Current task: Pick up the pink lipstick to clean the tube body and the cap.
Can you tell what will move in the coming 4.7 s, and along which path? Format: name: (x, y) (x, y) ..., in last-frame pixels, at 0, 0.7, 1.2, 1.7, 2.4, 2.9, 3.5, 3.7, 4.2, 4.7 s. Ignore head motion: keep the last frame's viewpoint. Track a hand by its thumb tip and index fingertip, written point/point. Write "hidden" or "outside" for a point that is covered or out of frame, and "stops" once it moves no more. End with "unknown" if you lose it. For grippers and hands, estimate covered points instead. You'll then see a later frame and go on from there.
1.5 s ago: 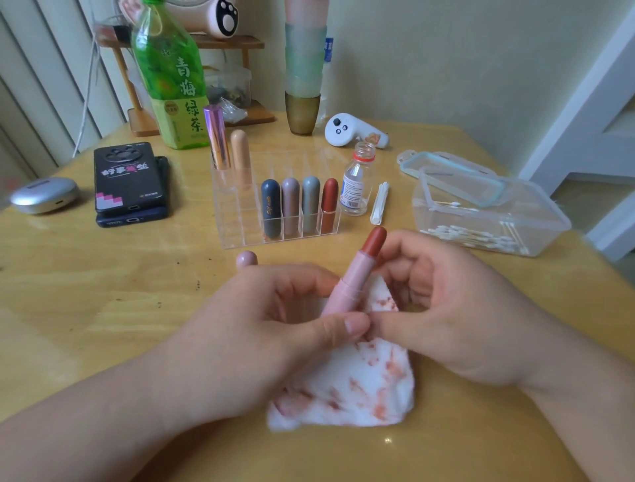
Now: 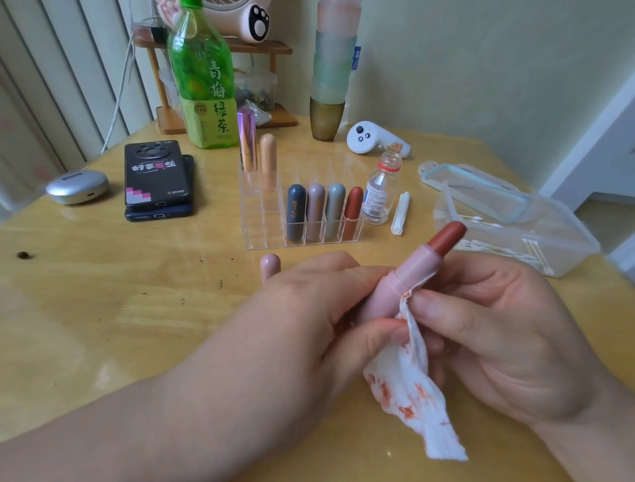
pink lipstick tube: (402, 282) (428, 296) (441, 297) (426, 308) (436, 301) (437, 298) (425, 286) (424, 277) (427, 302) (416, 302)
stained white tissue: (412, 383) (403, 376) (406, 366) (399, 385) (406, 354) (406, 349) (399, 334) (408, 325) (406, 336) (400, 334)
left hand: (406, 320)/(412, 308) (419, 337)/(437, 289) (412, 319)/(406, 306) (419, 356)/(386, 311) (410, 312)/(405, 308) (399, 305)/(400, 301) (390, 298)/(398, 297) (379, 293)/(396, 291) (394, 329)/(391, 307) (396, 330)/(388, 292)
right hand: (421, 307)/(397, 300) (423, 338)/(425, 305) (446, 324)/(445, 299) (433, 336)/(428, 308) (433, 326)/(433, 297) (431, 315)/(433, 294) (433, 311)/(434, 286) (445, 309)/(429, 262) (439, 324)/(443, 290) (420, 328)/(433, 298)

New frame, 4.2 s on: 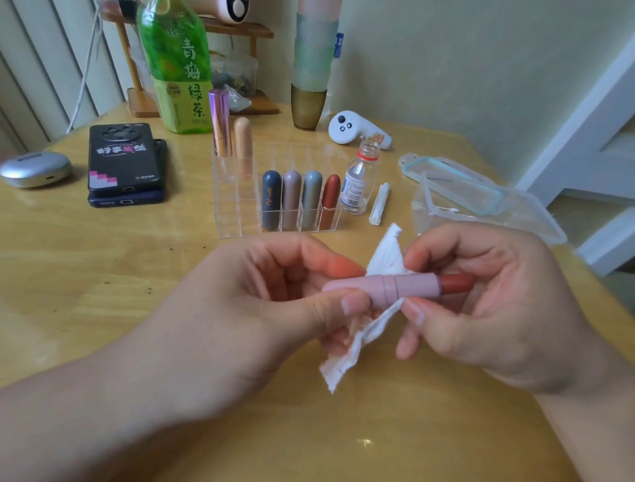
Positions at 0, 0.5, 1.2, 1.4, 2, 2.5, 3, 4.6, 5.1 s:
pink lipstick tube: (395, 288) (385, 288) (378, 289) (376, 290) (347, 260) (282, 220) (291, 239) (291, 232) (291, 232)
stained white tissue: (369, 320) (365, 319) (356, 319) (349, 326) (354, 318) (363, 291) (373, 288) hidden hidden
left hand: (361, 315)/(360, 294) (363, 315)/(357, 278) (370, 311)/(366, 282) (360, 317)/(360, 291) (358, 300)/(342, 279) (295, 237)/(289, 229) (300, 257)/(287, 252) unknown
right hand: (406, 309)/(410, 276) (389, 314)/(402, 284) (380, 319)/(390, 287) (384, 309)/(384, 279) (353, 290)/(342, 284) (391, 260)/(379, 265) (388, 259)/(376, 262) unknown

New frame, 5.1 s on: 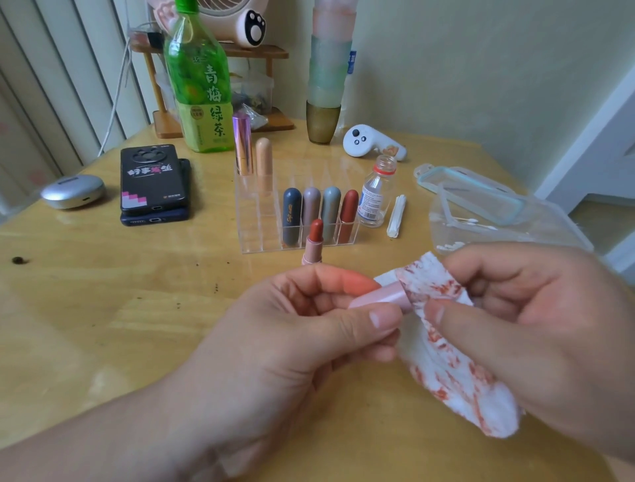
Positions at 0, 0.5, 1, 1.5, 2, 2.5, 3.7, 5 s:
pink lipstick cap: hidden hidden (389, 292) (383, 307) (378, 302) (378, 291) (385, 307) (387, 325)
stained white tissue: hidden hidden (424, 358) (478, 397) (427, 385) (438, 381) (469, 413) (510, 351)

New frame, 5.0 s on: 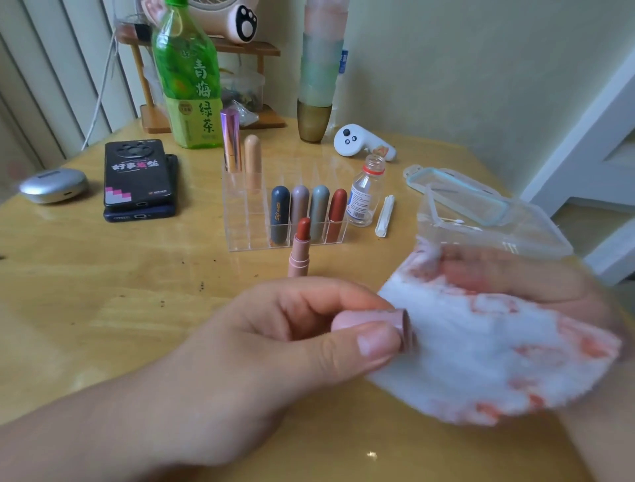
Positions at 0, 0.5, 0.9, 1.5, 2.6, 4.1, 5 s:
pink lipstick tube: (300, 253) (300, 253) (300, 253) (300, 253) (341, 269) (389, 248) (357, 300)
pink lipstick cap: (370, 323) (328, 409) (235, 265) hidden (317, 238) (316, 230) (332, 265)
stained white tissue: (486, 348) (381, 372) (364, 365) stops
left hand: (385, 350)/(408, 352) (337, 454)/(352, 427) (258, 254)/(254, 256) (298, 257)/(286, 237) (359, 286)/(366, 284) (315, 221)/(343, 212) (318, 232)/(344, 262)
right hand: (434, 266)/(379, 261) (374, 308)/(383, 313) (359, 304)/(368, 284) (351, 316)/(352, 257) (338, 327)/(332, 315) (388, 295)/(373, 276) (351, 323)/(344, 312)

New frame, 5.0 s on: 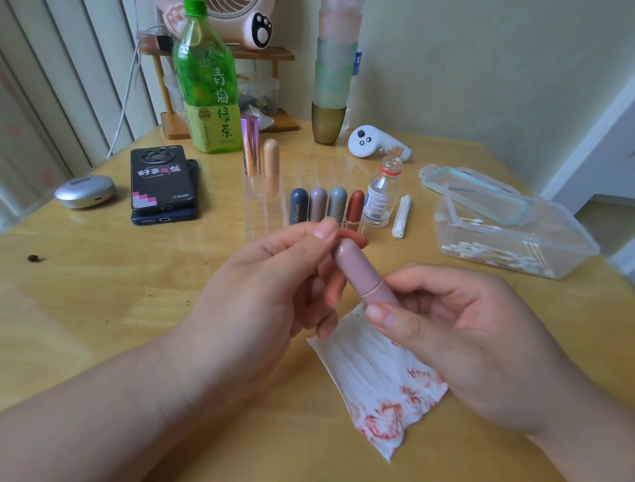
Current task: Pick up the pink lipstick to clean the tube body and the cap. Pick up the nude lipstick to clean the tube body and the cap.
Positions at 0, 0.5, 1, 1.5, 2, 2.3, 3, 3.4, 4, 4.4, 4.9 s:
pink lipstick tube: (382, 299) (370, 326) (375, 310) (358, 287) (330, 241) (274, 191) (276, 228) stops
pink lipstick cap: (355, 265) (350, 283) (362, 262) (359, 234) (327, 202) (280, 152) (277, 202) stops
nude lipstick tube: (272, 182) (272, 182) (272, 182) (272, 182) (272, 182) (272, 182) (272, 182) (271, 181) (329, 246) (344, 264) (336, 252)
nude lipstick cap: (271, 156) (271, 156) (271, 156) (271, 156) (271, 156) (271, 156) (271, 156) (270, 153) (327, 204) (369, 216) (352, 254)
left hand: (341, 233)/(365, 262) (358, 245)/(334, 283) (357, 243)/(361, 298) (358, 260)/(363, 283) (340, 257)/(339, 245) (224, 151)/(220, 176) (232, 184)/(217, 221) (241, 183)/(223, 222) (340, 254)/(323, 220) (349, 272)/(341, 219) (340, 273)/(325, 208)
right hand: (375, 322)/(367, 311) (379, 314)/(348, 289) (377, 294)/(352, 283) (375, 276)/(374, 227) (324, 230)/(312, 176) (279, 174)/(269, 130) (281, 150)/(277, 138) (267, 149)/(262, 125) (324, 219)/(323, 169) (374, 226)/(382, 181) (349, 259)/(347, 257)

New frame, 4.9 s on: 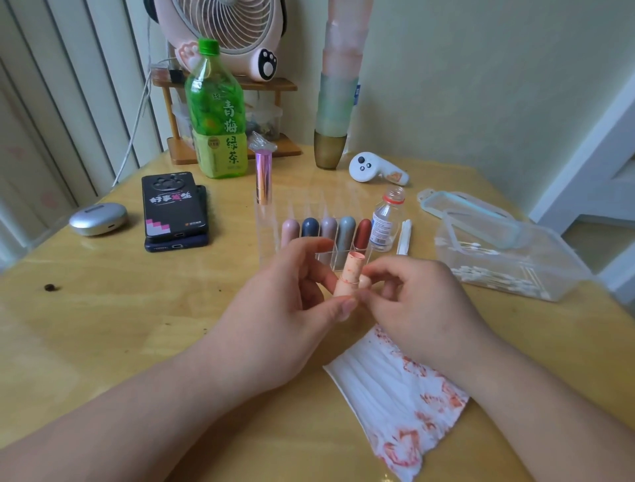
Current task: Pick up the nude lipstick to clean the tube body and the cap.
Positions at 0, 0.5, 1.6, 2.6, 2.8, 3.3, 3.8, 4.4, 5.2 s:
nude lipstick tube: (348, 280) (353, 273) (381, 303) (381, 282) (368, 281) (360, 298) (382, 309) (382, 304) (389, 291)
stained white tissue: (395, 400) (395, 400) (395, 400) (395, 400) (395, 400) (388, 401) (441, 333) (449, 384) (440, 370)
left hand: (356, 303)/(338, 240) (371, 295)/(348, 244) (381, 292)/(385, 291) (399, 304)/(402, 299) (394, 315)/(395, 299) (393, 333)/(369, 322) (410, 361)/(401, 346) (416, 352)/(399, 333) (419, 350)/(388, 333)
right hand: (360, 287)/(359, 285) (373, 292)/(373, 254) (368, 348)/(365, 340) (380, 341)/(369, 346) (380, 351)/(375, 313) (398, 364)/(404, 326) (484, 368)/(460, 351) (440, 340)/(435, 329) (438, 336)/(401, 306)

